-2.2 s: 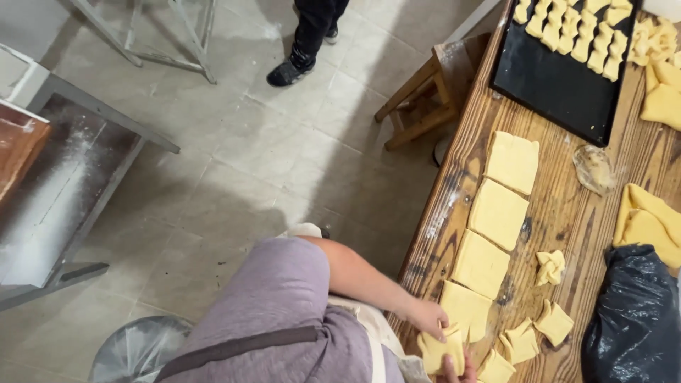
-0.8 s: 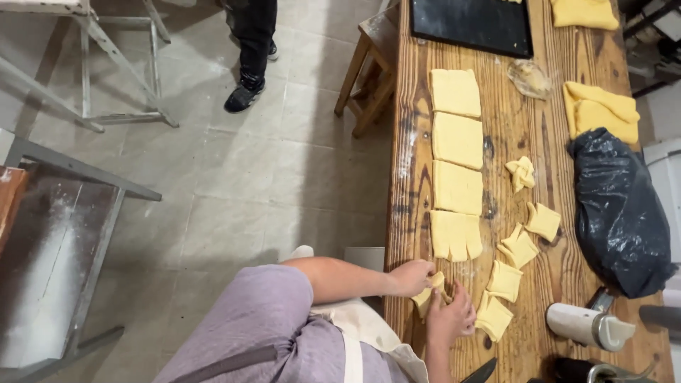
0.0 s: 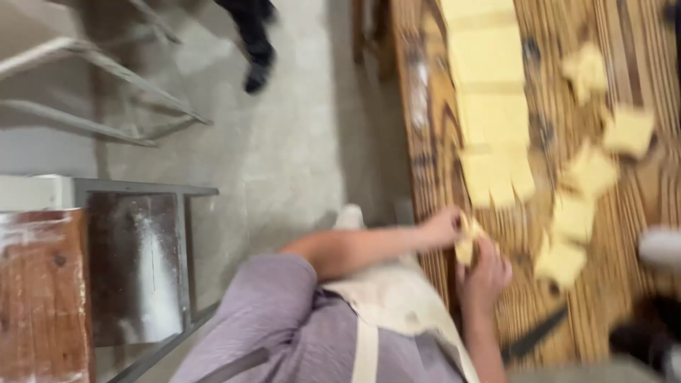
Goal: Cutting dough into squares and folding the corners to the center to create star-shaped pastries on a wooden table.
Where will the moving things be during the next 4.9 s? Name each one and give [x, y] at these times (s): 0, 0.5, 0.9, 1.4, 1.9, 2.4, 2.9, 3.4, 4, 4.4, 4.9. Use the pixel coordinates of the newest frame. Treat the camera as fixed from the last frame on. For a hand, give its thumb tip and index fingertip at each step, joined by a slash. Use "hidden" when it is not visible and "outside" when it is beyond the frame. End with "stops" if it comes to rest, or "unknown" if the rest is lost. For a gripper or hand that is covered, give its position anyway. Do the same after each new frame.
yellow dough pastry piece: [467, 239] [480, 242] [485, 244] [482, 243] [483, 242] [482, 247] [481, 248] [482, 254] [478, 247] stops
left hand: [462, 233]/[464, 225] [465, 237]/[470, 232] [466, 241]/[475, 238] [470, 241]/[475, 233] [469, 241]/[475, 236] [487, 247]/[498, 232] [479, 241]/[487, 230] [467, 243]/[482, 245] [455, 246]/[468, 241] [466, 248]/[481, 249] [485, 249]/[497, 231]
right hand: [459, 251]/[481, 232] [471, 249]/[481, 246] [482, 248]/[487, 249] [474, 243]/[482, 243] [466, 251]/[471, 240] [475, 267]/[473, 248] [485, 258]/[494, 246] [468, 266]/[476, 263] [468, 265]/[477, 265] [471, 256]/[477, 253] [469, 262]/[484, 253]

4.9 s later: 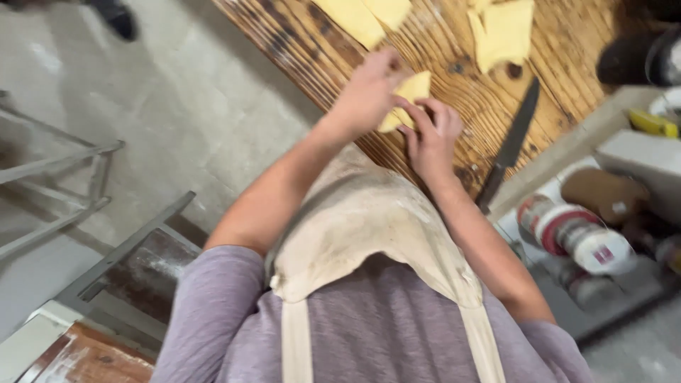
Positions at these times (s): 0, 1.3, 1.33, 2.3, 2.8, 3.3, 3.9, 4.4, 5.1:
yellow dough pastry piece: [405, 99] [406, 109] [407, 109] [404, 110] [400, 113] [403, 112] [410, 113] [410, 107] [413, 106]
left hand: [414, 99]/[415, 69] [394, 128]/[406, 112] [395, 131]/[408, 113] [389, 123]/[400, 119] [396, 114]/[401, 83] [396, 118]/[395, 100] [399, 128]/[404, 116] [390, 118]/[393, 104] [401, 113]/[400, 115]
right hand: [404, 127]/[411, 109] [403, 132]/[408, 121] [404, 131]/[409, 120] [406, 123]/[408, 109] [405, 135]/[402, 113] [424, 126]/[410, 113] [422, 147]/[420, 129] [401, 131]/[409, 123] [406, 126]/[413, 129]

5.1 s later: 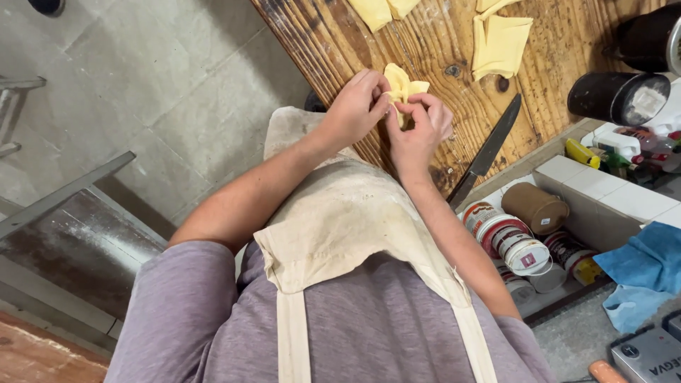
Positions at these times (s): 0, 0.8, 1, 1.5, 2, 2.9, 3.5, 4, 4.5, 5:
yellow dough pastry piece: [402, 91] [397, 87] [391, 86] [395, 93] [397, 99] [393, 94] outside outside stops
yellow dough pastry piece: [500, 46] [500, 46] [500, 46] [500, 46] [500, 46] [500, 46] [500, 46] [500, 46] [483, 36] [408, 136]
left hand: [389, 97]/[388, 99] [388, 95]/[388, 94] [380, 90]/[389, 86] [385, 91]/[393, 88] [383, 111]/[391, 96] [384, 131]/[399, 110] [377, 64]/[391, 40] [385, 55]/[397, 39] [437, 91]/[442, 82] [414, 116]/[411, 111]
right hand: [392, 111]/[398, 115] [388, 100]/[390, 110] [388, 105]/[386, 104] [391, 123]/[390, 102] [405, 125]/[406, 99] [411, 107]/[410, 75] outside [505, 45]/[508, 45] [488, 29]/[524, 29] [420, 123]/[432, 80]

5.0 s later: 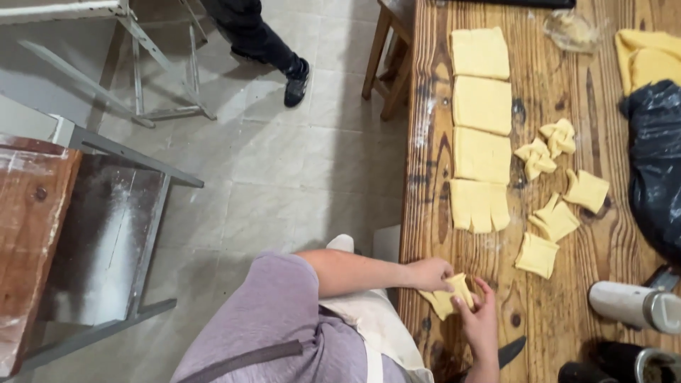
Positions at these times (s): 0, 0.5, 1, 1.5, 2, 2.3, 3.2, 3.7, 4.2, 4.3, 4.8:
yellow dough pastry piece: [448, 296] [442, 290] [451, 293] [466, 285] [461, 284] [461, 286] [466, 291] [453, 292] [449, 284] [453, 288] [467, 286]
left hand: [455, 291]/[451, 289] [454, 280]/[452, 272] [438, 295]/[442, 284] [442, 280]/[447, 278] [445, 282]/[451, 282] [452, 288]/[466, 273] [447, 295]/[455, 295] [443, 299]/[460, 287] [455, 277]/[457, 282] [449, 280]/[458, 285] [449, 286]/[462, 269]
right hand: [455, 300]/[475, 281] [434, 299]/[462, 286] [431, 305]/[449, 302] [450, 296]/[454, 293] [435, 293]/[442, 294] [431, 298]/[450, 291] [443, 302]/[447, 300] [439, 311]/[447, 303] [450, 310]/[453, 294] [454, 312]/[460, 300] [443, 297]/[453, 300]

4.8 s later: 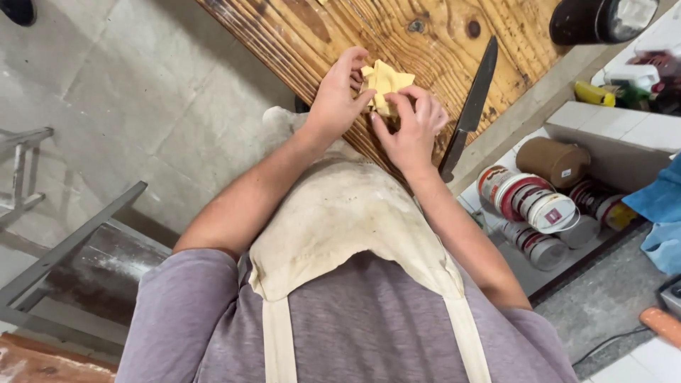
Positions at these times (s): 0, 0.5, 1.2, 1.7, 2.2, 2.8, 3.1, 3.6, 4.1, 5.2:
yellow dough pastry piece: [384, 85] [386, 88] [383, 89] [391, 85] [387, 85] [380, 80] [382, 78] [381, 83] [398, 87] hidden
yellow dough pastry piece: outside outside outside outside outside outside outside outside outside [414, 20]
left hand: [375, 91]/[370, 58] [372, 99]/[375, 95] [391, 84]/[393, 63] [383, 93]/[383, 73] [379, 81]/[378, 82] [378, 85]/[373, 83] [368, 99]/[386, 86] [362, 91]/[377, 76] [301, 53]/[308, 37] [383, 23]/outside
right hand: [379, 108]/[391, 98] [378, 100]/[386, 91] [375, 112]/[396, 92] [392, 95]/[398, 94] [386, 91]/[390, 92] [383, 97]/[385, 91] [396, 121]/[392, 101] [407, 91]/[398, 71] [400, 91]/[417, 56] [426, 20]/outside

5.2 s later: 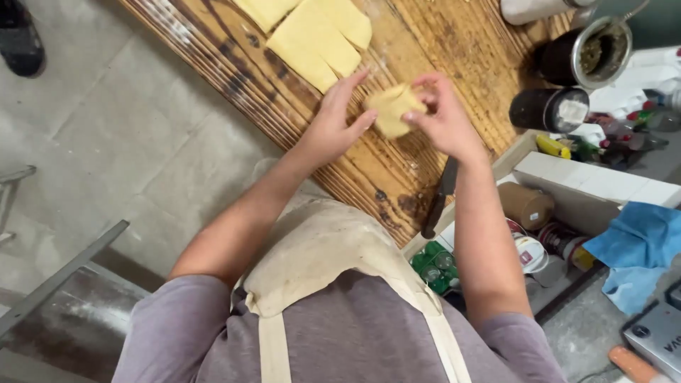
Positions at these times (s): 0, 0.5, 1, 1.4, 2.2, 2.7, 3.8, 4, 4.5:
yellow dough pastry piece: [395, 111] [366, 140] [364, 132] [365, 137] [364, 137] [369, 143] [358, 148] stops
left hand: [370, 115]/[364, 80] [362, 130]/[359, 123] [353, 130]/[352, 121] [353, 142]/[352, 135] [355, 135]/[350, 133] [364, 138]/[357, 125] [272, 147]/[274, 144] [289, 169]/[294, 145] [333, 144]/[334, 133]
right hand: [405, 110]/[420, 79] [353, 170]/[370, 139] [356, 148]/[364, 138] [377, 137]/[378, 140] [352, 162]/[360, 143] [374, 160]/[362, 150] unknown

